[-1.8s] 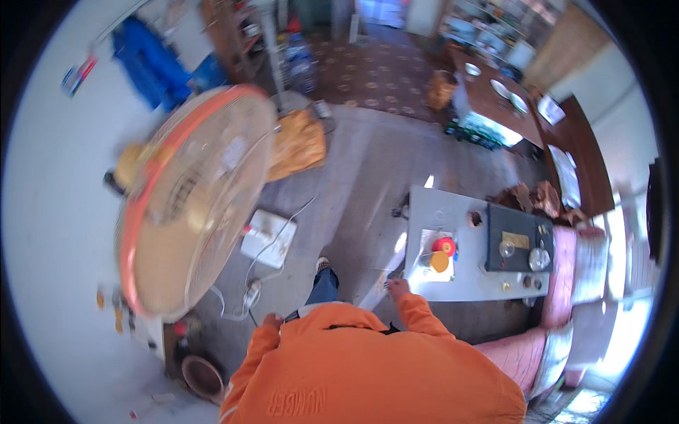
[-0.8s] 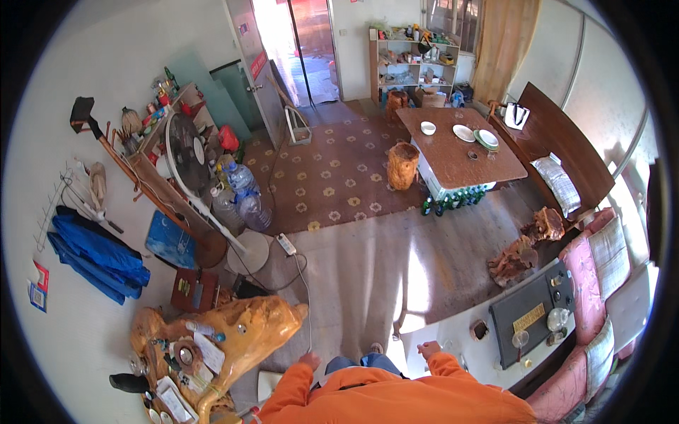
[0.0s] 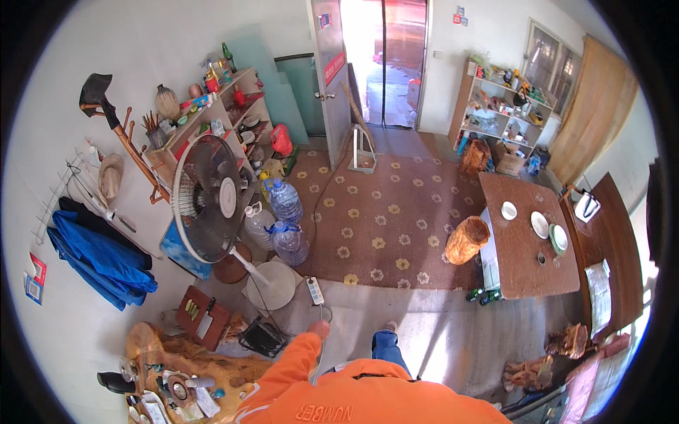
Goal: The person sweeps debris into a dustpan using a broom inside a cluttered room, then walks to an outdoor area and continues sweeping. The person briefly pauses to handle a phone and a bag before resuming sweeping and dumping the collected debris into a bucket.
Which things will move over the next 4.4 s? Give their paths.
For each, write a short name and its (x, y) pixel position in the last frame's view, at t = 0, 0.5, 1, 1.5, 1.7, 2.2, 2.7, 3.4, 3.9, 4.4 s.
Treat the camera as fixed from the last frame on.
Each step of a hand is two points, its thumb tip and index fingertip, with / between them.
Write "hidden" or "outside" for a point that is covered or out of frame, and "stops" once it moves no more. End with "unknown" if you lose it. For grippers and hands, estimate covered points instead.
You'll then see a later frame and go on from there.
straw broom: (359, 114) (359, 114) (359, 114) (359, 114) (359, 114) (359, 114) (359, 114) (362, 109) (394, 109) (408, 120)
left hand: (328, 330)/(327, 330) (335, 326)/(334, 331) (357, 229)/(355, 232) (375, 204)/(373, 205) (377, 209)/(375, 213) (371, 155)/(370, 155) (389, 149)/(387, 152) (380, 145)/(373, 149) (373, 144)/(372, 146) (375, 148)/(372, 150)
right hand: (429, 378)/(427, 384) (457, 271)/(457, 277) (453, 251)/(455, 257) (463, 187)/(466, 191) (444, 152)/(446, 156) (423, 124)/(424, 127) (377, 98)/(377, 101) (358, 96)/(356, 102) (397, 95)/(397, 100) (413, 108)/(414, 111)

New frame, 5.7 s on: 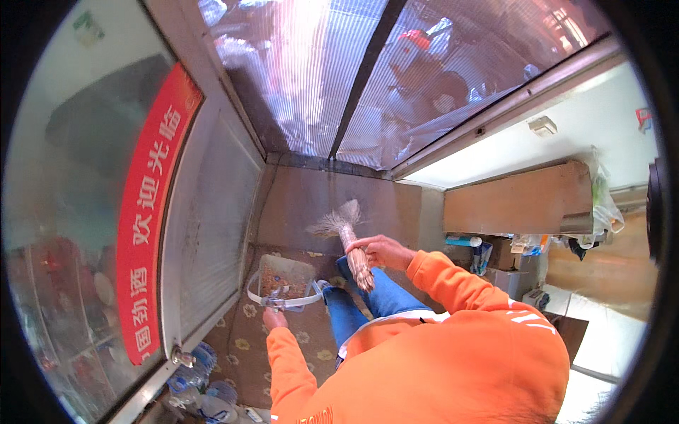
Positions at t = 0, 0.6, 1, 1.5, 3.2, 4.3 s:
straw broom: (348, 238) (350, 140) (383, 74) (420, 51) (389, 106) (320, 88)
metal dustpan with strap handle: (284, 282) (307, 229) (345, 171) (376, 105) (350, 37) (363, 55)
translucent ribbed door curtain panel: (456, 79) (451, 42) (485, 49) (537, 63) (340, 225) (340, 225)
translucent ribbed door curtain panel: (302, 74) (302, 74) (302, 74) (193, 104) hidden (306, 116)
left hand: (280, 308)/(273, 307) (304, 243)/(298, 242) (352, 169)/(347, 165) (372, 78)/(363, 79) (353, 15)/(354, 13) (369, 35)/(373, 36)
right hand: (368, 254)/(349, 252) (350, 105)/(349, 95) (381, 43)/(386, 43) (425, 19)/(431, 25) (378, 96)/(372, 98) (325, 60)/(321, 60)

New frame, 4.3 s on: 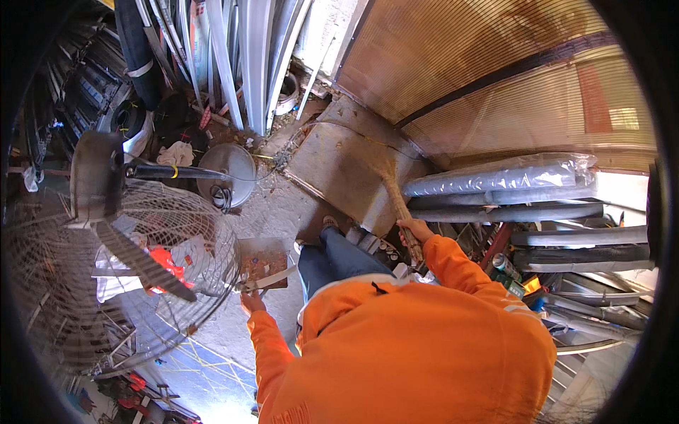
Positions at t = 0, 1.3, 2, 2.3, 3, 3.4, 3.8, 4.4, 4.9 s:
straw broom: (396, 196) (370, 190) (376, 189) (355, 221) (341, 261) (333, 280) (324, 290) (277, 302) (268, 267)
metal dustpan with strap handle: (262, 264) (292, 195) (292, 196) (293, 204) (275, 240) (246, 277) (237, 292) (231, 306) (227, 325)
left hand: (256, 287)/(247, 285) (292, 215)/(284, 210) (293, 215)/(284, 210) (297, 216)/(289, 213) (262, 261)/(256, 253) (238, 298)/(230, 291) (226, 315)/(218, 307) (231, 329)/(226, 326) (238, 345)/(233, 344)
right hand: (398, 222)/(400, 227) (383, 240)/(387, 229) (382, 233)/(385, 228) (389, 266)/(389, 263) (345, 309)/(347, 309) (332, 309)/(334, 311) (330, 315)/(329, 319) (292, 332)/(296, 333) (279, 292)/(284, 292)

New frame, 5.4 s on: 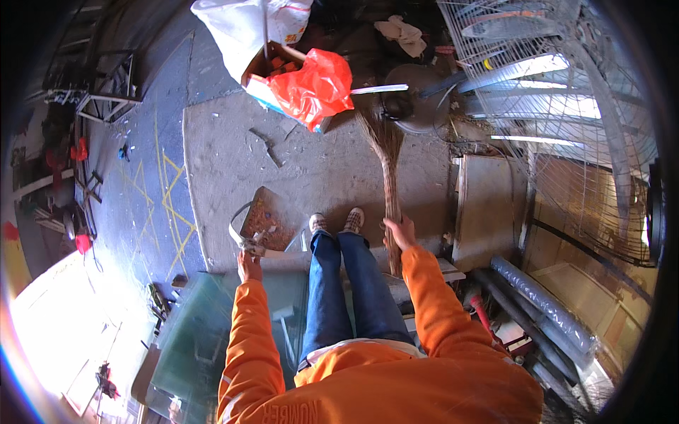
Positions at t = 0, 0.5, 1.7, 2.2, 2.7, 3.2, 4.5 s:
straw broom: (389, 180) (367, 219) (295, 208) (285, 201) (275, 226) (289, 247) (292, 234)
metal dustpan with strap handle: (267, 223) (261, 217) (244, 212) (238, 216) (233, 221) (234, 231) (235, 232)
dark jagged scrap strip: (265, 146) (265, 146) (247, 143) (217, 212) stops
left hand: (259, 255)/(252, 249) (252, 245)/(247, 241) (245, 235)/(240, 233) (242, 238)/(237, 237) (240, 241)/(239, 240) (245, 245)/(245, 243) (244, 251)/(244, 250)
right hand: (385, 217)/(388, 219) (372, 272)/(376, 271) (305, 257)/(315, 253) (304, 250)/(312, 249) (309, 280)/(316, 281) (315, 292)/(322, 291) (321, 290)/(329, 286)

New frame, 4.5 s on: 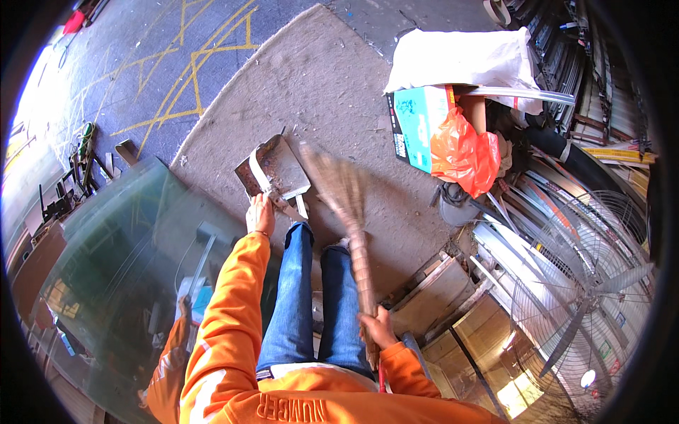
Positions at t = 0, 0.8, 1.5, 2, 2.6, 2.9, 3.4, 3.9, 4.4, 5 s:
straw broom: (358, 242) (353, 241) (323, 201) (212, 144) (205, 134) (182, 127) (231, 117) (189, 107) (168, 113) (162, 116)
metal dustpan with strap handle: (274, 175) (270, 177) (239, 184) (221, 189) (220, 194) (222, 184) (219, 188) (197, 180) (178, 166) (174, 166)
dark jagged scrap strip: (269, 145) (270, 148) (214, 168) (194, 198) (195, 206) (195, 196) (193, 196) (170, 188) (157, 177) (153, 177)
left hand: (269, 203)/(268, 201) (278, 205)/(277, 202) (251, 212)/(245, 212) (240, 212)/(235, 216) (237, 210)/(233, 212) (236, 207)/(238, 210) (232, 212)/(230, 217) (207, 202)/(203, 207) (187, 185)/(184, 189) (182, 178)/(181, 184)
right hand: (359, 315)/(364, 313) (349, 307)/(354, 307) (366, 288)/(374, 282) (257, 179)/(254, 154) (266, 132)/(256, 113) (231, 136)/(222, 116) (316, 134)/(303, 110) (250, 126)/(243, 101) (208, 118)/(205, 96) (205, 98)/(195, 85)

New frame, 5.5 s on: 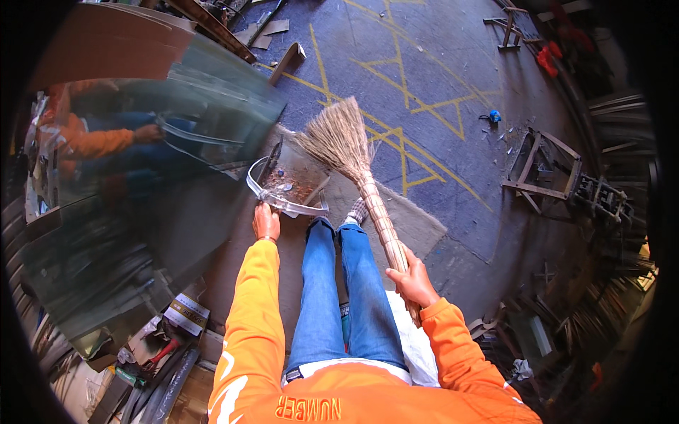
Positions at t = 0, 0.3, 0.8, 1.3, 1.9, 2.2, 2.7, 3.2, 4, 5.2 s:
straw broom: (370, 196) (424, 229) (469, 259) (481, 248) (536, 184) (541, 114) outside outside hidden hidden
metal dustpan with strap handle: (291, 180) (296, 193) (308, 198) (332, 147) (354, 65) (367, 8) outside outside outside outside
dark jagged scrap strip: (273, 160) (278, 162) (293, 152) (316, 105) (327, 11) hidden hidden hidden hidden hidden
left hand: (275, 212)/(269, 207) (273, 229)/(268, 222) (273, 219)/(263, 212) (293, 158)/(284, 156) (327, 48)/(317, 51) outside outside outside outside outside
right hand: (390, 272)/(398, 246) (434, 302)/(431, 297) (448, 325)/(447, 327) (463, 297)/(454, 303) (522, 227)/(515, 234) (545, 149)/(543, 156) (539, 14)/(537, 18) outside unknown

